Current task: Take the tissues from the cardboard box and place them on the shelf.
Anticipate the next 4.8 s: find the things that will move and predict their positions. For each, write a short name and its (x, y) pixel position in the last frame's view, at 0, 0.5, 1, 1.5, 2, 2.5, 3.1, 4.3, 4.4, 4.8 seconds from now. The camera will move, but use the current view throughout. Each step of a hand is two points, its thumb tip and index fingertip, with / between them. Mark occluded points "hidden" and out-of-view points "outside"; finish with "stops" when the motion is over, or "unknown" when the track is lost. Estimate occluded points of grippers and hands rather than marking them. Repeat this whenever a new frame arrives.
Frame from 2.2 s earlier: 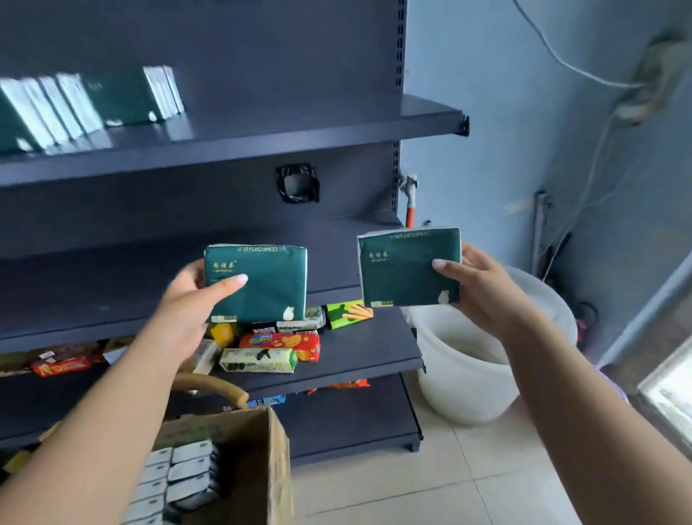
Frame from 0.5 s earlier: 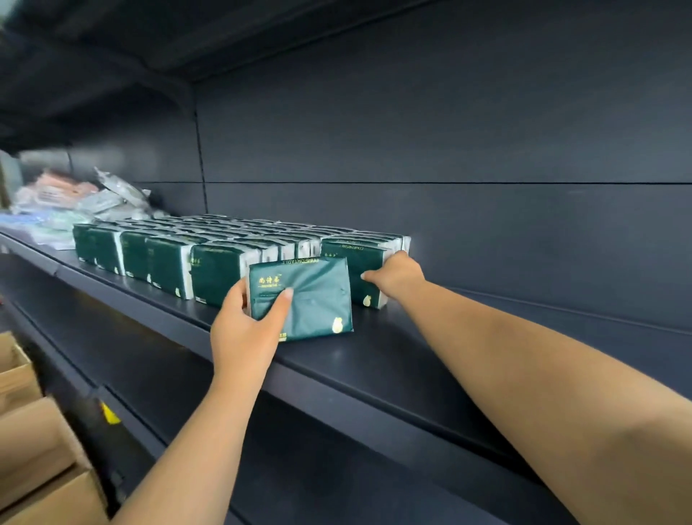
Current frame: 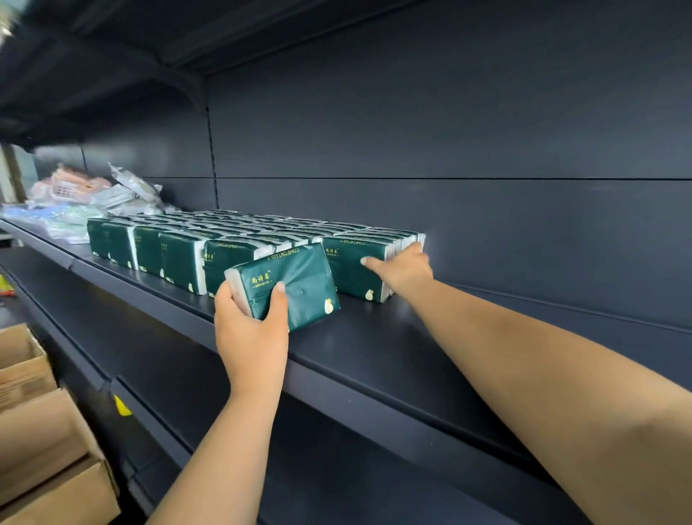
green tissue pack: (357, 267) (331, 262) (331, 262) hidden hidden hidden hidden hidden hidden hidden
green tissue pack: (287, 288) (325, 304) (374, 284) (344, 270) (342, 276) (342, 276) (342, 276) hidden hidden hidden
left hand: (276, 281)/(252, 284) (302, 294)/(279, 266) (313, 341)/(319, 332) (308, 338)/(312, 347) (292, 421)/(286, 438) unknown
right hand: (366, 253)/(408, 246) (342, 283)/(353, 247) (385, 266)/(406, 252) (356, 256)/(383, 239) (445, 405)/(472, 391) unknown

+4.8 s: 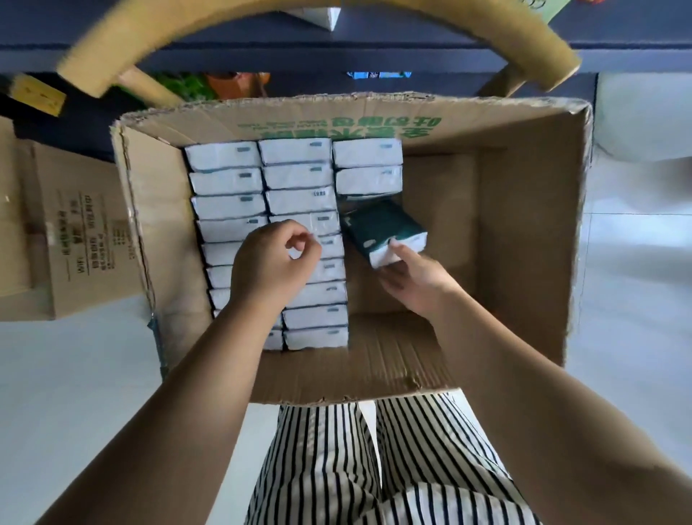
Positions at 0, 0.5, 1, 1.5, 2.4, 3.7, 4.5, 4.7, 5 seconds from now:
green tissue pack: (384, 231) (406, 230) (440, 233) (388, 228) (376, 279) hidden hidden hidden hidden
green tissue pack: (369, 180) (369, 180) (389, 180) (234, 223) (277, 271) hidden hidden hidden hidden
left hand: (310, 233)/(311, 236) (345, 195)/(337, 186) (384, 186)/(359, 177) (242, 247)/(205, 238) (273, 267)/(245, 263) unknown
right hand: (386, 243)/(385, 248) (421, 234)/(417, 245) (459, 241)/(457, 243) (428, 222)/(408, 220) (396, 259)/(390, 251) unknown

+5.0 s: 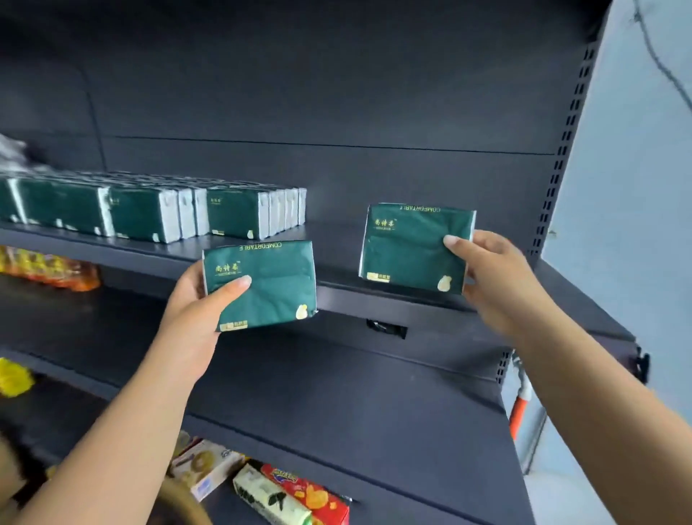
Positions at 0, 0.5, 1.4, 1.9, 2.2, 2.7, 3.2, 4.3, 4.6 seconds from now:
green tissue pack: (416, 248) (281, 224) (221, 214) (199, 191) (199, 191) hidden hidden hidden hidden
green tissue pack: (261, 285) (173, 247) (126, 234) (191, 232) (233, 225) (206, 219) (207, 218) (207, 218) hidden
left hand: (246, 277)/(241, 254) (159, 237)/(151, 218) (110, 225)/(102, 210) (168, 222)/(149, 200) (174, 251)/(173, 240) (168, 254)/(172, 256) (161, 257)/(171, 261) outside outside
right hand: (443, 238)/(437, 242) (288, 216)/(306, 215) (233, 202)/(265, 198) (211, 219)/(220, 203) (248, 218)/(263, 204) (222, 209)/(240, 199) (227, 217)/(250, 206) outside outside

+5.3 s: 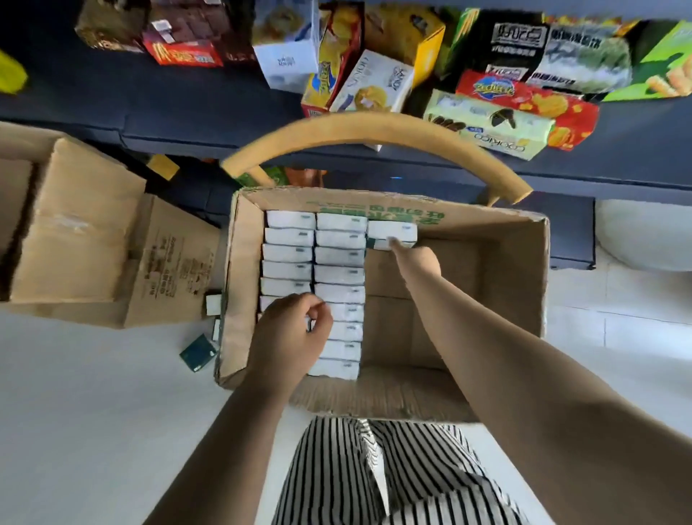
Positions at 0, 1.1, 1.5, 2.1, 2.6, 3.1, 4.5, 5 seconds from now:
green tissue pack: (391, 233) (409, 272) (439, 331) (435, 326) (429, 330) (427, 330) outside hidden
green tissue pack: (341, 350) (341, 350) (341, 350) (341, 350) (318, 367) (330, 323) outside hidden
left hand: (330, 306)/(323, 314) (324, 357)/(325, 356) (332, 366)/(329, 348) (330, 354)/(328, 355) (306, 359)/(301, 364) (343, 367)/(336, 347) outside unknown
right hand: (391, 235)/(392, 258) (410, 279)/(406, 291) (445, 339)/(448, 346) (446, 338)/(447, 343) (442, 340)/(442, 344) (437, 339)/(442, 346) outside unknown

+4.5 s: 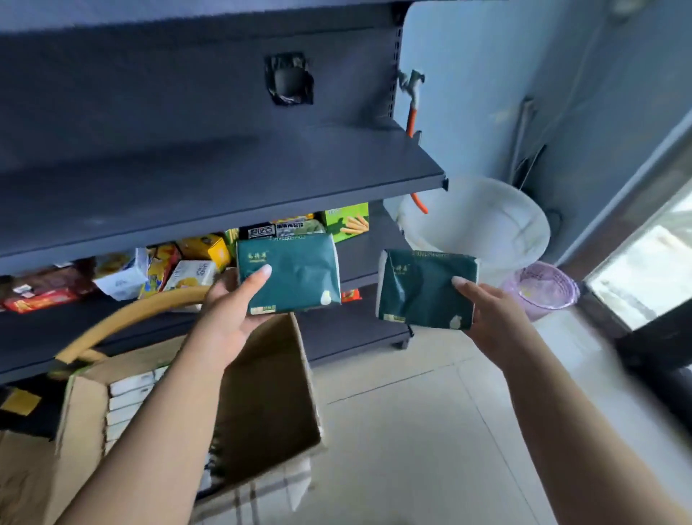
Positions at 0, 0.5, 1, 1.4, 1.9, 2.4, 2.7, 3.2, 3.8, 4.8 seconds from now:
green tissue pack: (427, 289) (499, 127) outside outside outside outside outside outside stops
green tissue pack: (288, 274) (355, 133) outside outside outside outside outside outside outside outside
left hand: (264, 265)/(261, 257) (332, 125)/(326, 112) outside outside outside outside outside outside outside outside
right hand: (451, 277)/(446, 284) (520, 123)/(513, 120) outside outside outside outside outside outside outside outside

